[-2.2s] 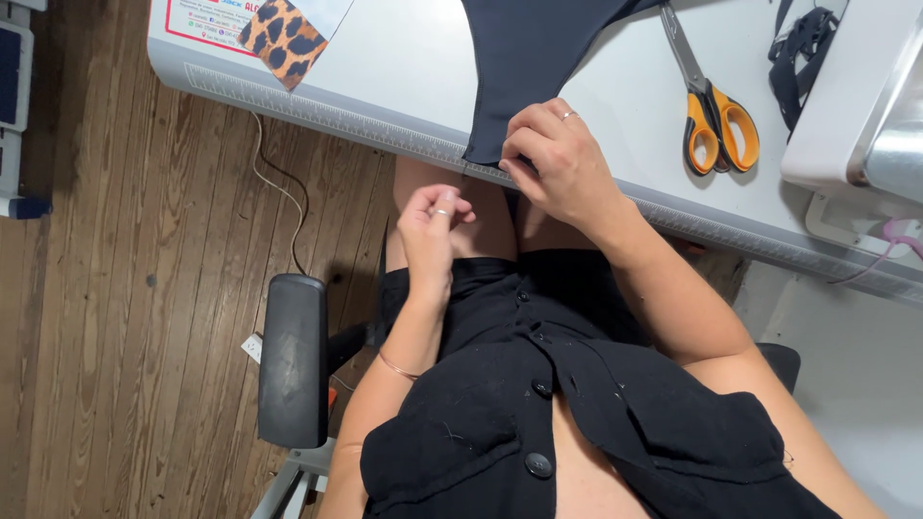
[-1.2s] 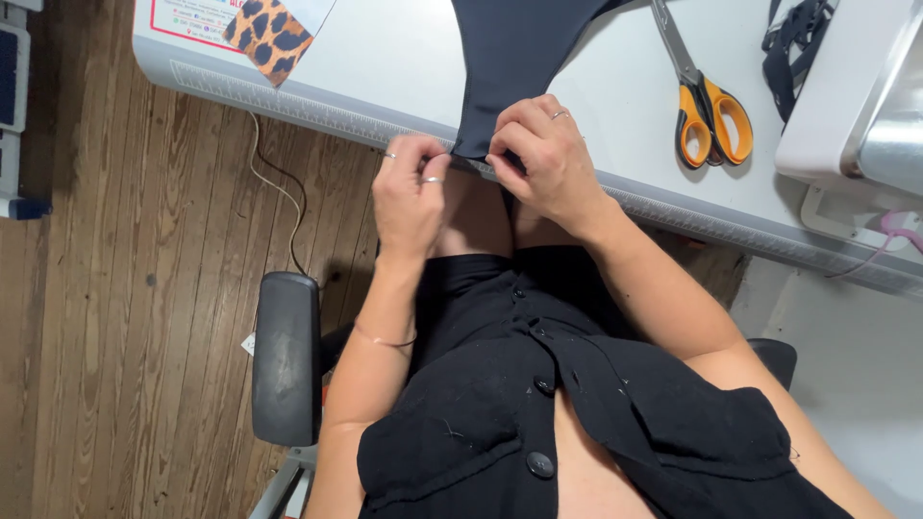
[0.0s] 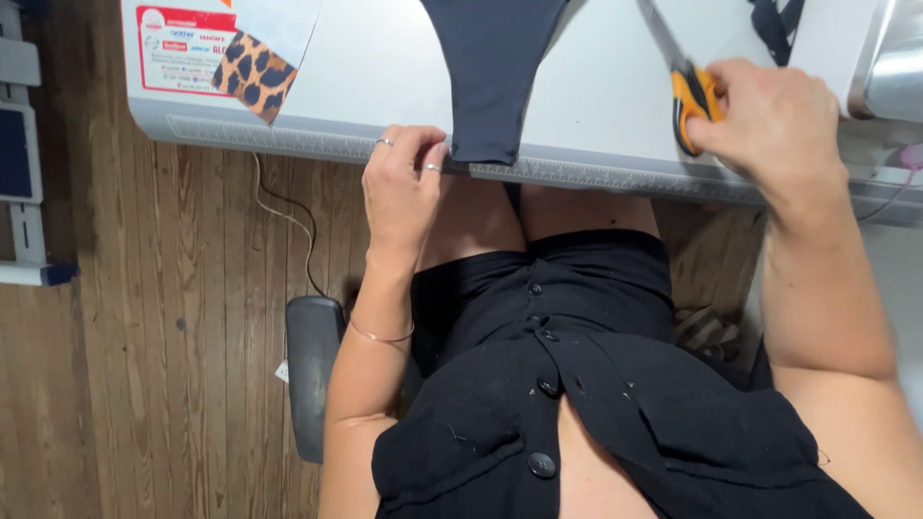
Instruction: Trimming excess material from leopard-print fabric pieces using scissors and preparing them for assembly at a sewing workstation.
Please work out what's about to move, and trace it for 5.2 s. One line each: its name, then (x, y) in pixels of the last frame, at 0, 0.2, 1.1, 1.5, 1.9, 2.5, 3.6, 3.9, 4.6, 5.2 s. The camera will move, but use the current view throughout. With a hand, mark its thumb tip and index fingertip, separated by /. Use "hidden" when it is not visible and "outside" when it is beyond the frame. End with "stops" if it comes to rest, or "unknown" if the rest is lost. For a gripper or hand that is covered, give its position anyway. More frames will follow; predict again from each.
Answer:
orange-handled scissors: (688, 78) (655, 169) (685, 72) (689, 77) (676, 171) (584, 241) (691, 60) (704, 79) stops
left hand: (439, 146)/(443, 142) (437, 147)/(441, 144) (265, 211)/(216, 186) (496, 178)/(509, 148) (495, 152)/(511, 155) (495, 139)/(504, 140) (287, 228)/(270, 195) (383, 210)/(385, 184) (458, 210)/(464, 194) (467, 226)/(478, 212)
right hand: (699, 124)/(714, 94) (672, 207)/(645, 156) (688, 111)/(690, 93) (701, 124)/(702, 78) (687, 234)/(668, 175) (610, 268)/(564, 236) (696, 96)/(687, 94) (581, 230)/(568, 209) (689, 190)/(697, 183) (823, 225)/(815, 211)

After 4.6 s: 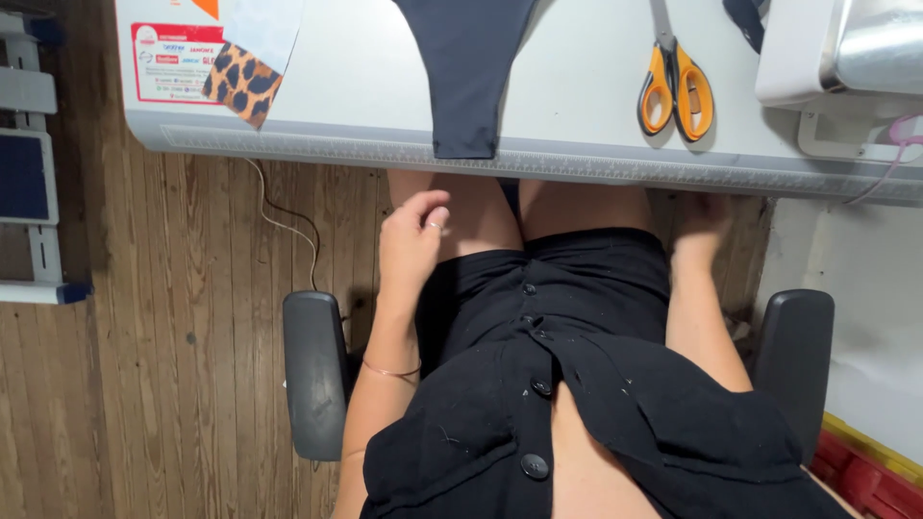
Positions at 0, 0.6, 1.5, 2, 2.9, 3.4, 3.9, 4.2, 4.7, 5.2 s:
dark navy fabric garment with leopard-print trim: (467, 49) (467, 49) (465, 29) (463, 35) (461, 44) (462, 34) (462, 57) (474, 45) (477, 19) (474, 12)
left hand: (441, 211)/(447, 196) (451, 227)/(462, 213) (456, 181)/(478, 165) (441, 146)/(466, 121) (106, 184)/outside (337, 79)/(348, 43) (431, 165)/(446, 154) (429, 171)/(446, 159) (461, 110)/(461, 93) (451, 80)/(462, 96)
right hand: (676, 185)/(684, 177) (815, 212)/(807, 200) (514, 12)/(499, 9) unknown

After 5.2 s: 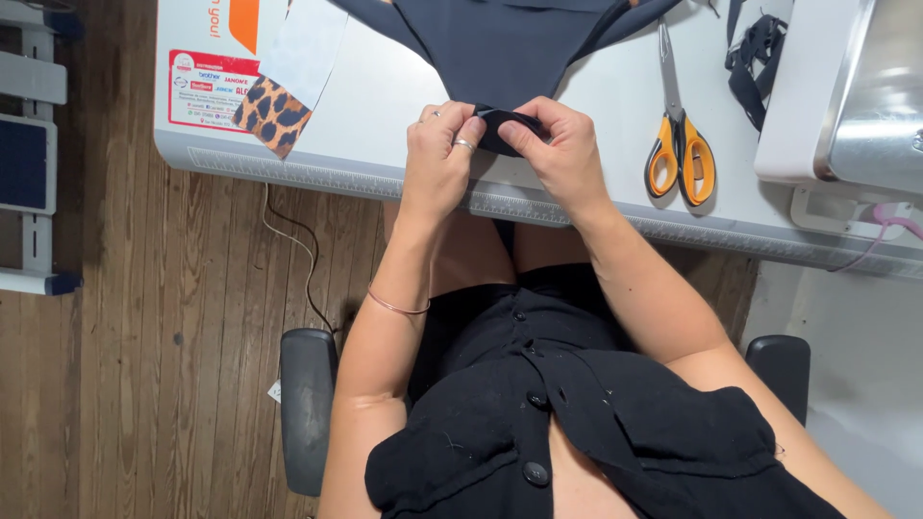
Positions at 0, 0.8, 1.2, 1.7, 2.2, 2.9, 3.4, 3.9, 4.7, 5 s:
dark navy fabric garment with leopard-print trim: (502, 48) (504, 41) (506, 36) (518, 20) outside (788, 2) (819, 44) (836, 36) (831, 18) (820, 14)
left hand: (477, 113)/(487, 129) (492, 113)/(495, 115) (491, 100)/(494, 101) (517, 79)/(526, 82) outside outside outside outside outside outside
right hand: (501, 121)/(502, 127) (526, 111)/(531, 113) (537, 98)/(537, 110) (563, 107)/(565, 112) (922, 144)/(904, 161) (870, 200)/(861, 209) (898, 197)/(895, 214) outside outside (917, 171)/outside

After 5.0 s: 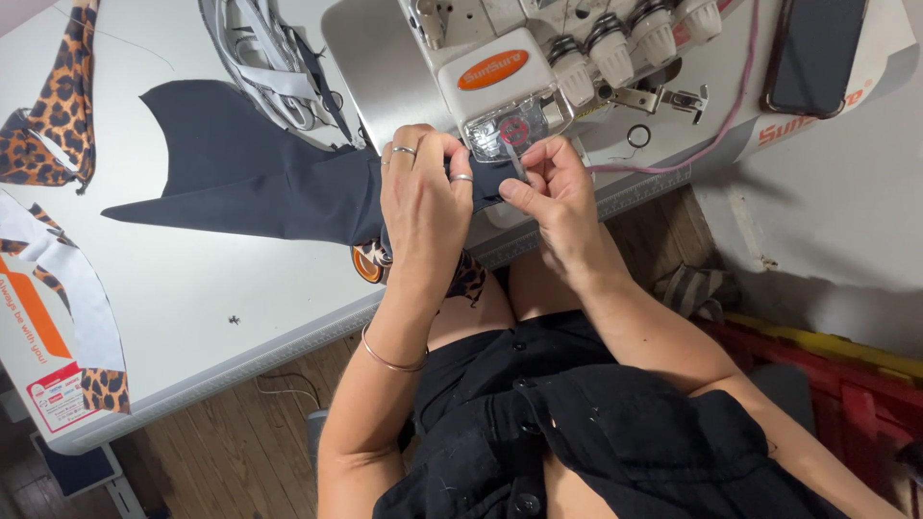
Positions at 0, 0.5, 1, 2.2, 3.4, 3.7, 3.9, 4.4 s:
dark navy fabric garment with leopard-print trim: (286, 180) (284, 182) (284, 179) (281, 175) (258, 178) (253, 187) (256, 190) (288, 191)
left hand: (456, 150)/(453, 164) (482, 197)/(496, 189) (474, 195)/(495, 193) (447, 162)/(475, 155) (397, 116)/(401, 106) (370, 112)/(356, 90) (366, 126)/(349, 106) (412, 217)/(447, 216)
right hand: (501, 182)/(525, 162) (505, 181)/(533, 164) (506, 176)/(535, 157) (579, 156)/(584, 167) (532, 201)/(540, 226) (525, 202)/(532, 224) (515, 207)/(523, 230) (525, 191)/(507, 228)

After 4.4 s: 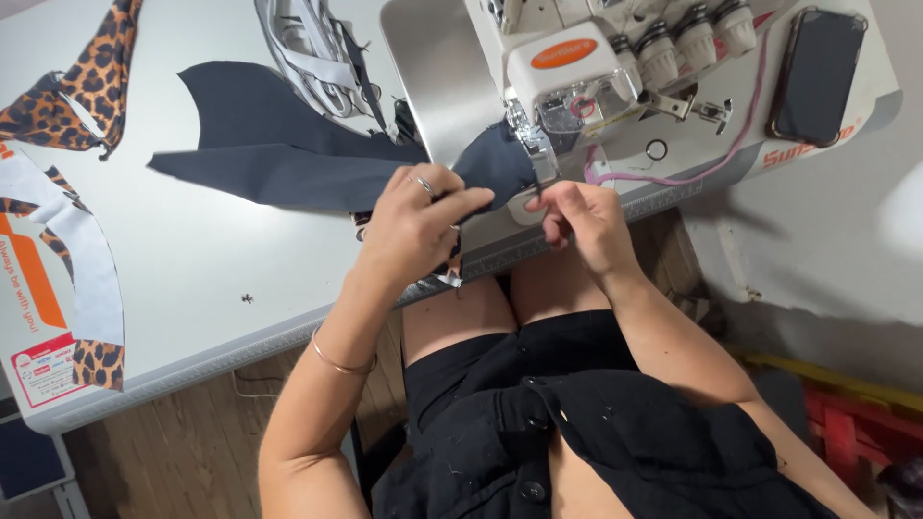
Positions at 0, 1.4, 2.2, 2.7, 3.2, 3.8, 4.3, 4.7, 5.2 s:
dark navy fabric garment with leopard-print trim: (339, 161) (268, 226) (139, 181) (196, 204) (115, 281) (35, 300) (152, 283) (121, 341) (135, 346)
left hand: (452, 200)/(487, 199) (255, 251)/(276, 224) (153, 278)/(139, 288) (81, 282)/(81, 278) outside outside (147, 369)/(137, 362) outside/(8, 472) outside
right hand: (561, 183)/(537, 220) (322, 277)/(322, 266) unknown

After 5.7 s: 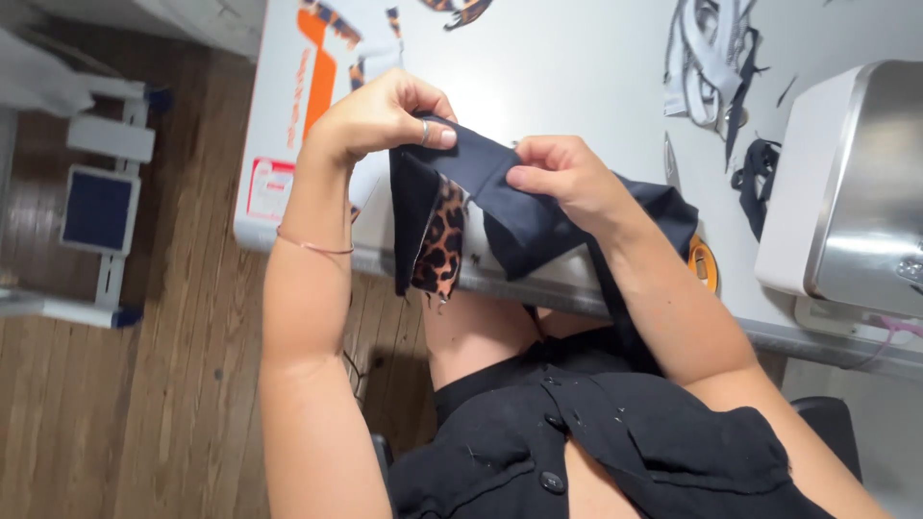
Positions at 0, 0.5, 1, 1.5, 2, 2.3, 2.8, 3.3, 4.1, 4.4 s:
dark navy fabric garment with leopard-print trim: (498, 187) (535, 127) (552, 120) (556, 127) (529, 147) (589, 159) (564, 180) (546, 184) (522, 183) (530, 184)
left hand: (452, 142)/(450, 142) (471, 6)/(465, 10) (462, 28)/outside (390, 50)/(395, 65) outside outside (583, 67)/(597, 13) (537, 121)/(538, 92) (566, 105)/(576, 56) (536, 133)/(534, 88)
right hand: (506, 174)/(510, 180) (550, 150)/(565, 158) (576, 165)/(592, 149) (643, 195)/(620, 186) (542, 284)/(534, 270) (581, 198)/(588, 169) (579, 254)/(565, 235) (581, 187)/(604, 171) (550, 348)/(566, 336) (578, 247)/(570, 233)

